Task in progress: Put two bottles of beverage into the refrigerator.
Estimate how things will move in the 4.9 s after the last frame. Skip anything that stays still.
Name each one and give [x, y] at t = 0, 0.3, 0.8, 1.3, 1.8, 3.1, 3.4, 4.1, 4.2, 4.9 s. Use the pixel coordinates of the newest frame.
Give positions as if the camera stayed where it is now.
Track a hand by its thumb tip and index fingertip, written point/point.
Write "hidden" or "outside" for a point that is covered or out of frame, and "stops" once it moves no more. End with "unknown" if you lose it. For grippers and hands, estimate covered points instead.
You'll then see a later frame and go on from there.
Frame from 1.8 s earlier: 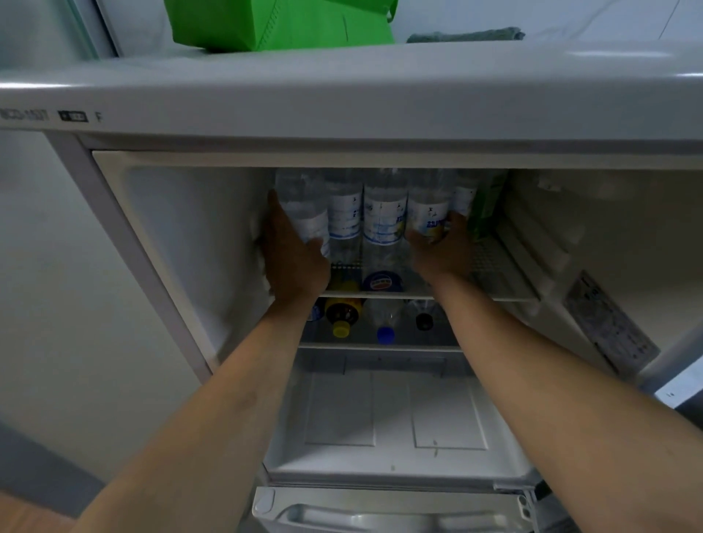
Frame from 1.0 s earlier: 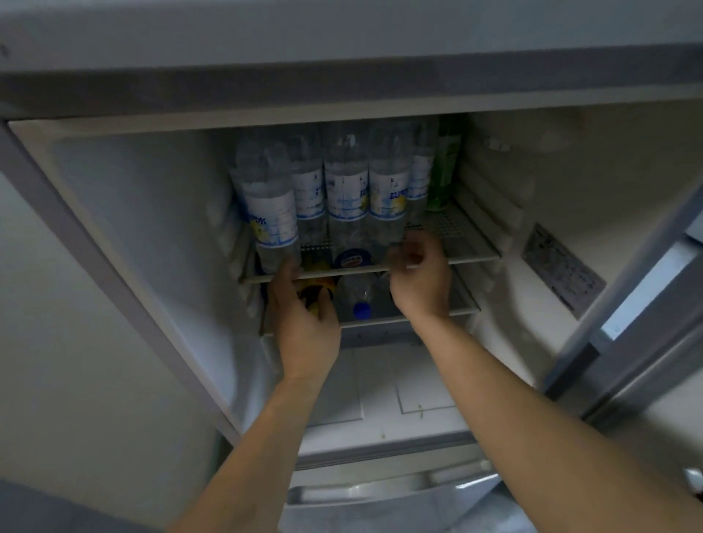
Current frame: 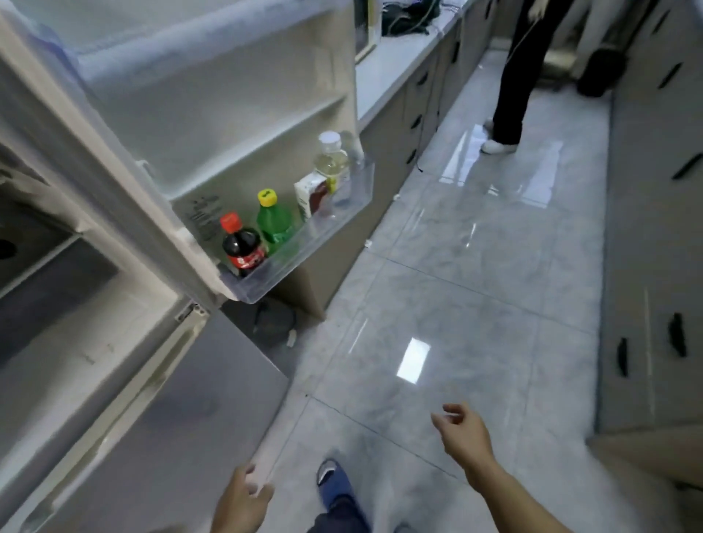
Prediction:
Pepsi bottle with blue cap: hidden hidden hidden hidden hidden [285, 43] [285, 43] [293, 54] [298, 57] [319, 75]
Fanta bottle with yellow cap and orange label: hidden hidden hidden [303, 65] [303, 65] [303, 65] [303, 65] [309, 70] [312, 72] [336, 77]
left hand: [274, 487]/[255, 470] [279, 487]/[266, 479] [361, 356]/[352, 351] [403, 298]/[395, 298] [402, 280]/[397, 286] [377, 163]/[376, 164] [330, 73]/[324, 70] [291, 22]/[283, 11] [296, 23]/[288, 16] [315, 36]/[304, 32]
right hand: [432, 417]/[441, 412] [486, 467]/[496, 468] [526, 501]/[535, 510] [564, 355]/[568, 361] [522, 235]/[525, 241] [404, 117]/[403, 119] [345, 46]/[340, 40] [306, 24]/[307, 19] [310, 26]/[312, 22] [332, 28]/[335, 26]

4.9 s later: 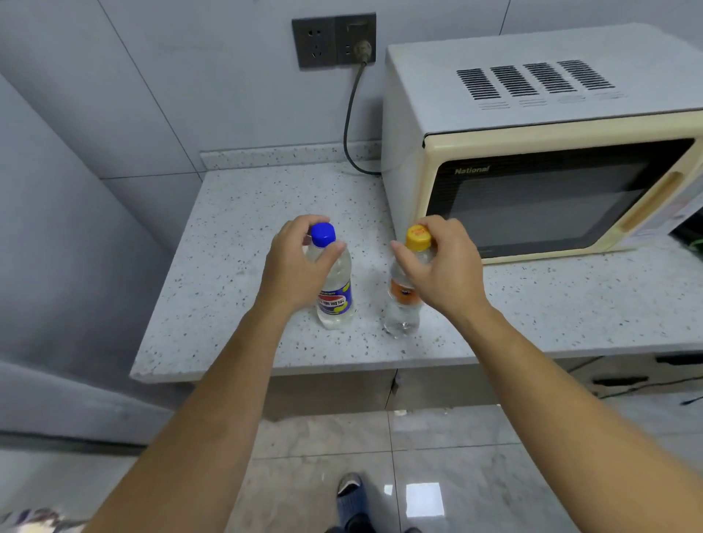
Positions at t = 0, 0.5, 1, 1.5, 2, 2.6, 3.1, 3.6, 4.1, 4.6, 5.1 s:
Pepsi bottle with blue cap: [332, 282] [332, 278] [317, 327] [289, 502] outside outside outside outside outside outside outside
Fanta bottle with yellow cap and orange label: [406, 286] [416, 290] [423, 312] [383, 434] outside outside outside outside outside outside outside
left hand: [339, 242]/[329, 222] [352, 301]/[328, 272] [329, 335]/[320, 317] [273, 511]/[306, 485] outside outside outside outside outside outside outside
right hand: [394, 245]/[413, 242] [380, 311]/[409, 283] [402, 326]/[400, 320] [380, 441]/[361, 454] outside outside outside outside outside outside outside

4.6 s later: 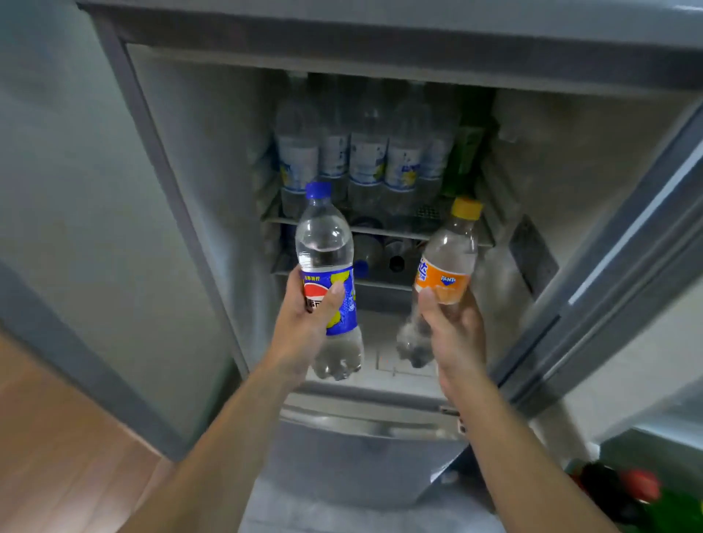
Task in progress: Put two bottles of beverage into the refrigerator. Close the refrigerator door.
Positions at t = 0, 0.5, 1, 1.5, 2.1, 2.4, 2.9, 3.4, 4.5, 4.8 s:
clear water bottle with white and blue label: [298, 156] [298, 156] [298, 156] [298, 156] [298, 156] [299, 158] [335, 163] stops
Pepsi bottle with blue cap: [327, 286] [368, 185] [389, 169] [428, 168] [439, 176] stops
Fanta bottle with yellow cap and orange label: [442, 284] [465, 164] [467, 150] stops
left hand: [342, 285]/[331, 264] [384, 200]/[360, 173] [401, 184]/[382, 153] [441, 178]/[420, 147] [329, 186]/[318, 182] [323, 183]/[293, 162] [355, 189]/[324, 165] [338, 234]/[314, 206] outside outside
right hand: [417, 289]/[426, 283] [440, 162]/[460, 150] [442, 151]/[458, 145] [441, 226]/[455, 197] [407, 209]/[446, 188] [407, 207]/[444, 193] [411, 206]/[447, 194] [406, 237]/[441, 216] outside outside

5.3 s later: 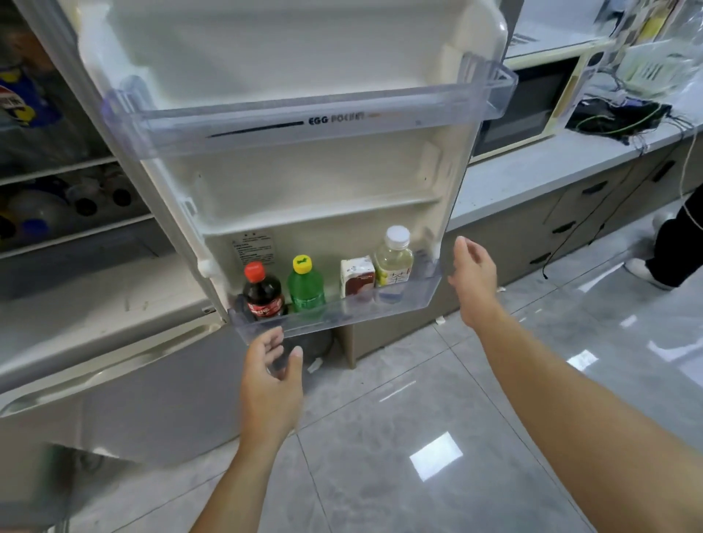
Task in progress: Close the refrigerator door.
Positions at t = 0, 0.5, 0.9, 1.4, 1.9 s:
refrigerator door: [313, 154] [312, 160] [337, 194] [125, 506] outside
left hand: [296, 347]/[282, 327] [327, 354]/[315, 334] [319, 404]/[301, 379] outside outside
right hand: [456, 239]/[453, 241] [486, 127]/[453, 151] [519, 184]/[488, 186] outside/[381, 511] outside

